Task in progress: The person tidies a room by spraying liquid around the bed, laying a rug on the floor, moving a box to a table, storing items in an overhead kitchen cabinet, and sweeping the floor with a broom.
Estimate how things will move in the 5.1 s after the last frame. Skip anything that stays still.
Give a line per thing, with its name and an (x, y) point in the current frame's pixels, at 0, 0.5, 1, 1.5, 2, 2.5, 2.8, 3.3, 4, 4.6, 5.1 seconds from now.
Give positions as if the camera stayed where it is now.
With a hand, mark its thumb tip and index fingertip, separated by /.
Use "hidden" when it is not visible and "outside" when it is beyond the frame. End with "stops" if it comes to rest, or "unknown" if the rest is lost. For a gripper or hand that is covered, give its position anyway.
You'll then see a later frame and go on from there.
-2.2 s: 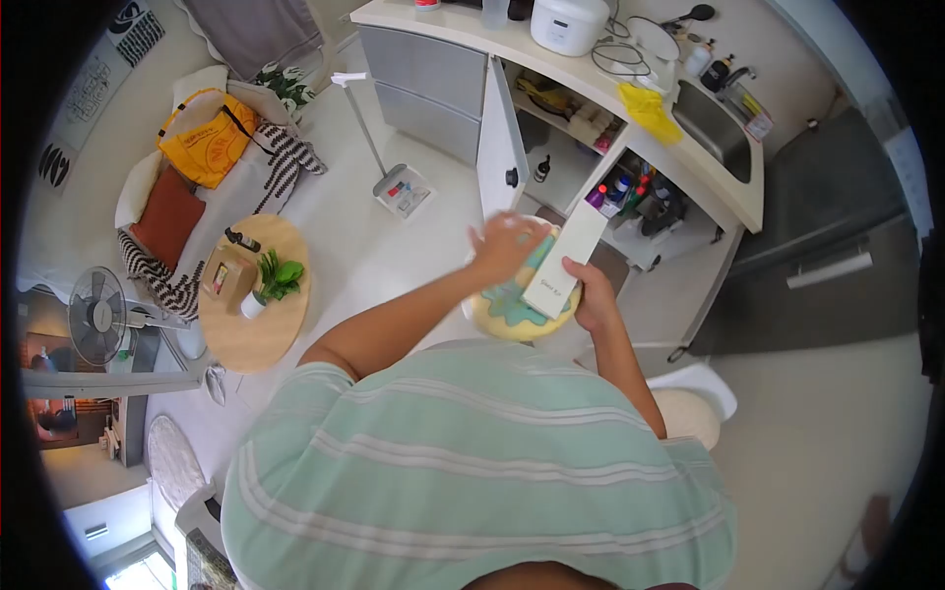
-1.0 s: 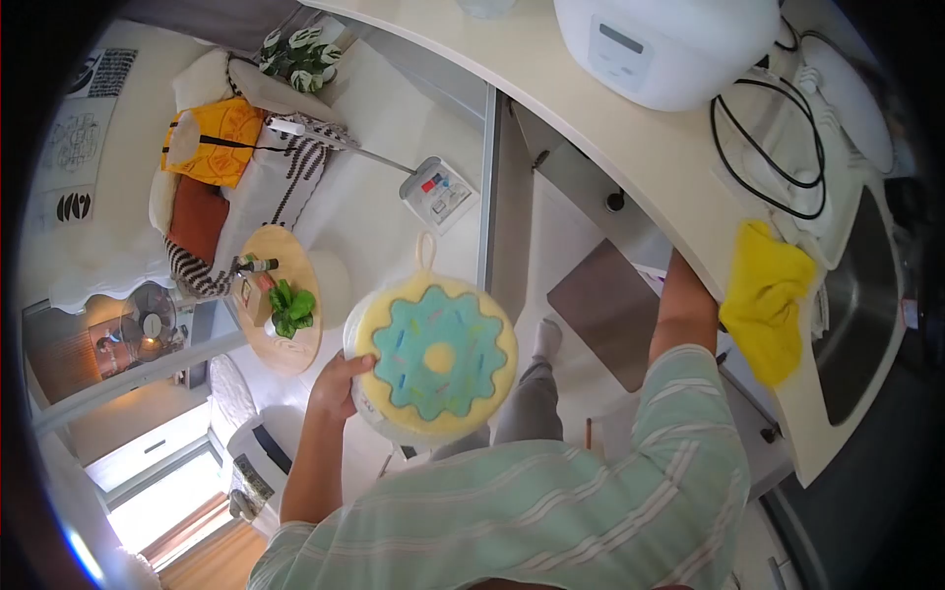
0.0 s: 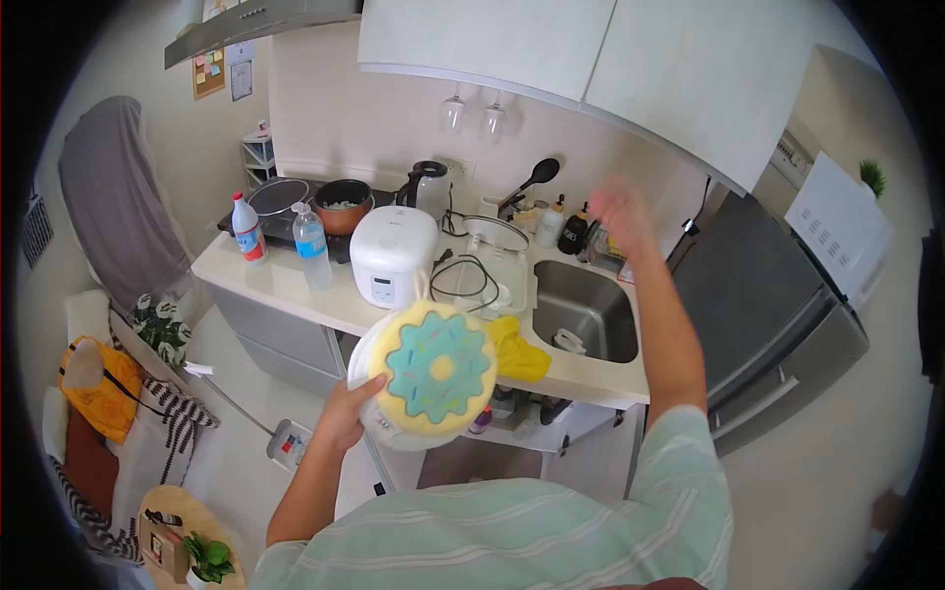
yellow and teal donut pot holder: (439, 369) (440, 344) (475, 293) (574, 250) (563, 274) (592, 324) (555, 333) (544, 327) (513, 364) (672, 211) (721, 106)
round white woven pot holder: (372, 386) (385, 366) (416, 317) (503, 247) (491, 262) (519, 278) (519, 274) (509, 282) (612, 191) (676, 135) (724, 62)
white overhead cabinet door: (701, 81) (699, 81) (803, 122) (825, 214) stops
white perforated plastic basket: hidden hidden (645, 94) (645, 94) (645, 94) hidden hidden hidden hidden hidden (666, 94)
left hand: (382, 379)/(388, 369) (400, 366)/(395, 357) (427, 297)/(428, 292) (526, 235)/(526, 233) (509, 255)/(506, 259) (491, 246)/(493, 250) (498, 247)/(501, 249) (499, 262)/(499, 261) (533, 282)/(531, 276) (632, 137)/(629, 120) (648, 83)/(651, 64)
right hand: (623, 181)/(606, 182) (629, 98)/(609, 109) (774, 231)/(763, 225) (744, 281)/(735, 276) (644, 203)/(628, 199) (651, 223)/(635, 218) (573, 264)/(571, 240) (578, 258)/(572, 247) (548, 285)/(545, 265) (735, 142)/(728, 137) (754, 64)/(754, 61)

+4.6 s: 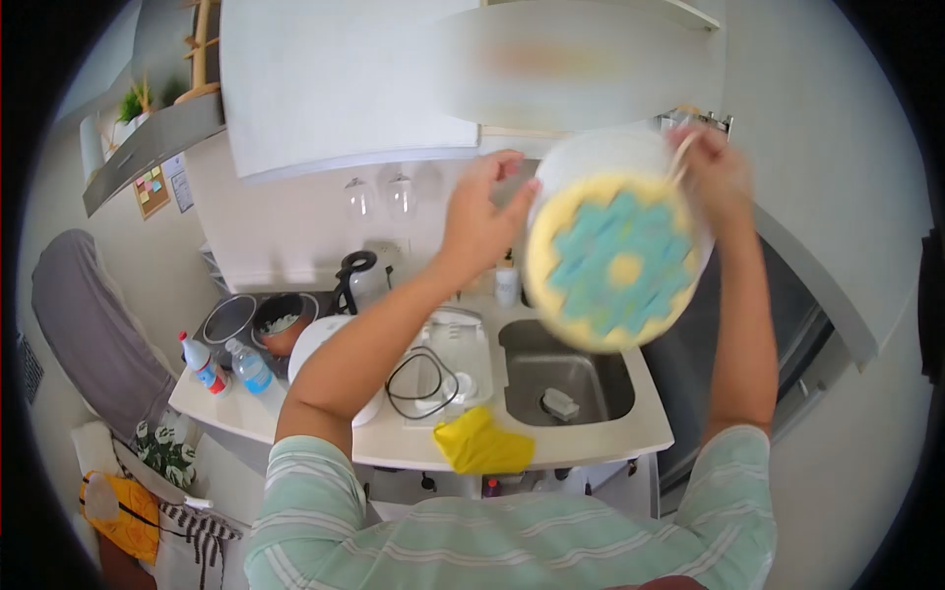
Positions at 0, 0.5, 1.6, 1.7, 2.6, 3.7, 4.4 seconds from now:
yellow and teal donut pot holder: (619, 265) (661, 83) (594, 62) (599, 61) (632, 61) (577, 53) (588, 65)
round white woven pot holder: (598, 155) (642, 31) hidden hidden hidden hidden hidden
left hand: (531, 187)/(520, 163) (555, 91)/(550, 66) (544, 95)/(532, 69) (543, 96)/(533, 72) (546, 93)/(534, 70) (543, 93)/(534, 71) (526, 90)/(512, 61)
right hand: (684, 137)/(672, 132) (677, 19)/(676, 16) (583, 17)/(585, 17) (582, 19)/(584, 19) (623, 19)/(621, 23) (575, 19)/(577, 17) (588, 63)/(579, 58)

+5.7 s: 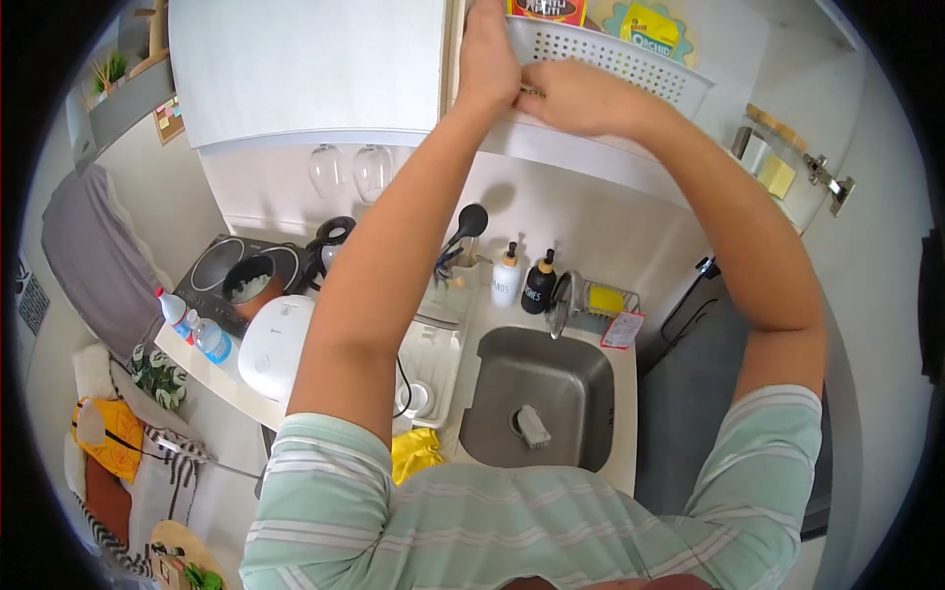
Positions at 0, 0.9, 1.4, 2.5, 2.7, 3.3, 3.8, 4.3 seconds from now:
small yellow sachet: (529, 90) (597, 92) (600, 112) stops
white and green salt bag: (722, 150) (722, 150) (728, 160) (739, 170) (738, 169) (735, 148) stops
left hand: outside/(495, 2) outside/(507, 6) outside/(506, 8) outside/(509, 9) stops
right hand: (520, 108)/(524, 88) (595, 103)/(592, 90) (747, 179)/(749, 163) (743, 154)/(755, 170) (729, 154)/(742, 168) (735, 137)/(739, 124) (735, 124)/(734, 127) (740, 110)/(741, 117)

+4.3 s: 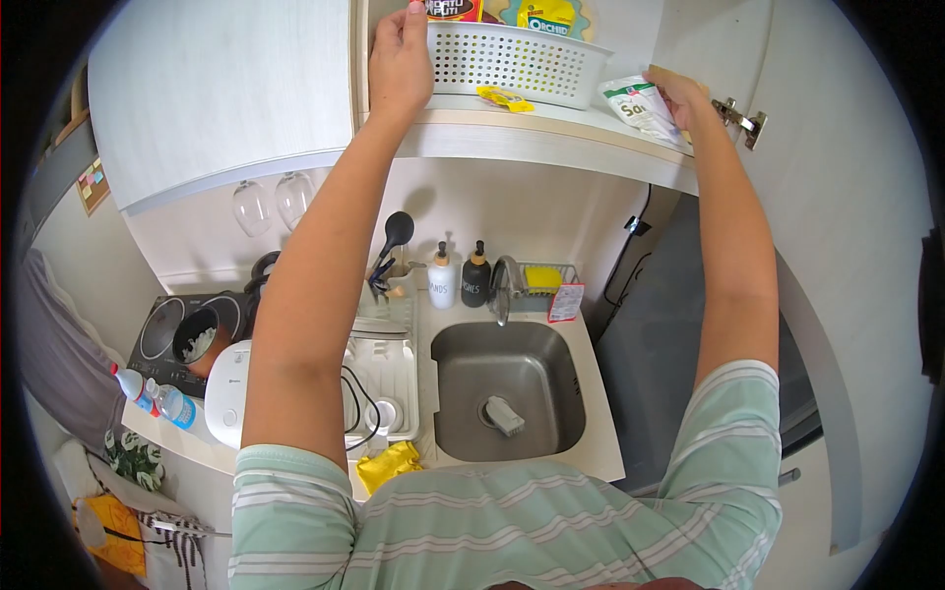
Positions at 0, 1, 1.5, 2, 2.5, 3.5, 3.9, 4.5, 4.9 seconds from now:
white and green salt bag: (641, 108) (641, 108) (654, 83) (665, 56) (612, 117) (560, 221) (548, 226) (551, 234) (519, 273)
left hand: (417, 7)/(406, 16) (417, 8)/(408, 17) (418, 7)/(406, 18) (597, 60)/(579, 36) (589, 159)/(580, 146) (532, 263)/(526, 243) (525, 271)/(516, 280) (521, 277)/(513, 285) (518, 256)/(516, 248)
right hand: (642, 72)/(644, 79) (640, 74)/(641, 70) (662, 50)/(665, 39) (685, 33)/(688, 31) (644, 77)/(649, 70) (598, 192)/(608, 186) (587, 199)/(595, 188) (591, 204)/(597, 194) (576, 219)/(565, 202)

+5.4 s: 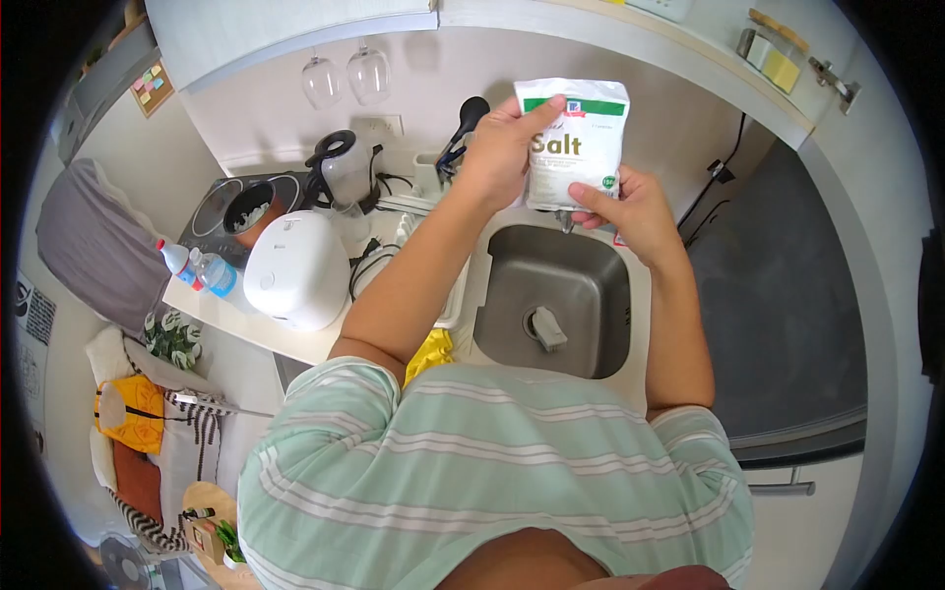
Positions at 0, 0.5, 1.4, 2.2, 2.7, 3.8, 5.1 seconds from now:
white overhead cabinet door: (880, 206) (880, 206) (880, 206) (880, 206) (685, 86) hidden hidden
white and green salt bag: (573, 143) (590, 159) (735, 46) (744, 57) hidden hidden hidden
left hand: (563, 103)/(568, 103) (523, 134)/(542, 124) (398, 227)/(408, 223) (360, 255)/(369, 249) (355, 315)/(368, 309) (359, 564)/(367, 559) outside
right hand: (576, 186)/(578, 181) (616, 172)/(620, 143) (750, 44)/(763, 43) outside/(755, 4) (715, 76)/(713, 57) (385, 536)/(378, 527) outside

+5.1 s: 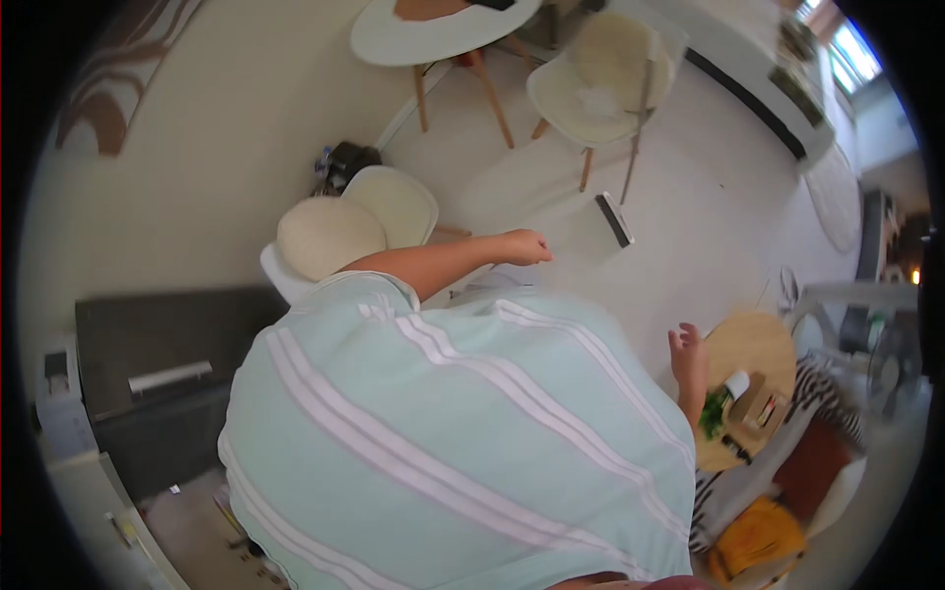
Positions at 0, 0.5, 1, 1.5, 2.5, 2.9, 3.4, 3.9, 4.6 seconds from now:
long-handled broom: (636, 147) (636, 147) (636, 147) (653, 143) (518, 147) (502, 90) (505, 164) (502, 106) (466, 101)
left hand: (550, 261)/(544, 261) (473, 161)/(471, 167) (452, 176)/(453, 184) (412, 233)/(412, 244) (287, 268)/(281, 285) (290, 276)/(284, 291) (288, 271)/(283, 284) (286, 277)/(280, 290) (284, 283)/(278, 294)
right hand: (672, 333)/(683, 326) (600, 216)/(607, 215) (646, 55)/(636, 46) (661, 70)/(662, 68) (478, 139)/(484, 146) (475, 103)/(478, 108) (475, 150)/(483, 150) (471, 109)/(478, 115) (453, 94)/(459, 93)

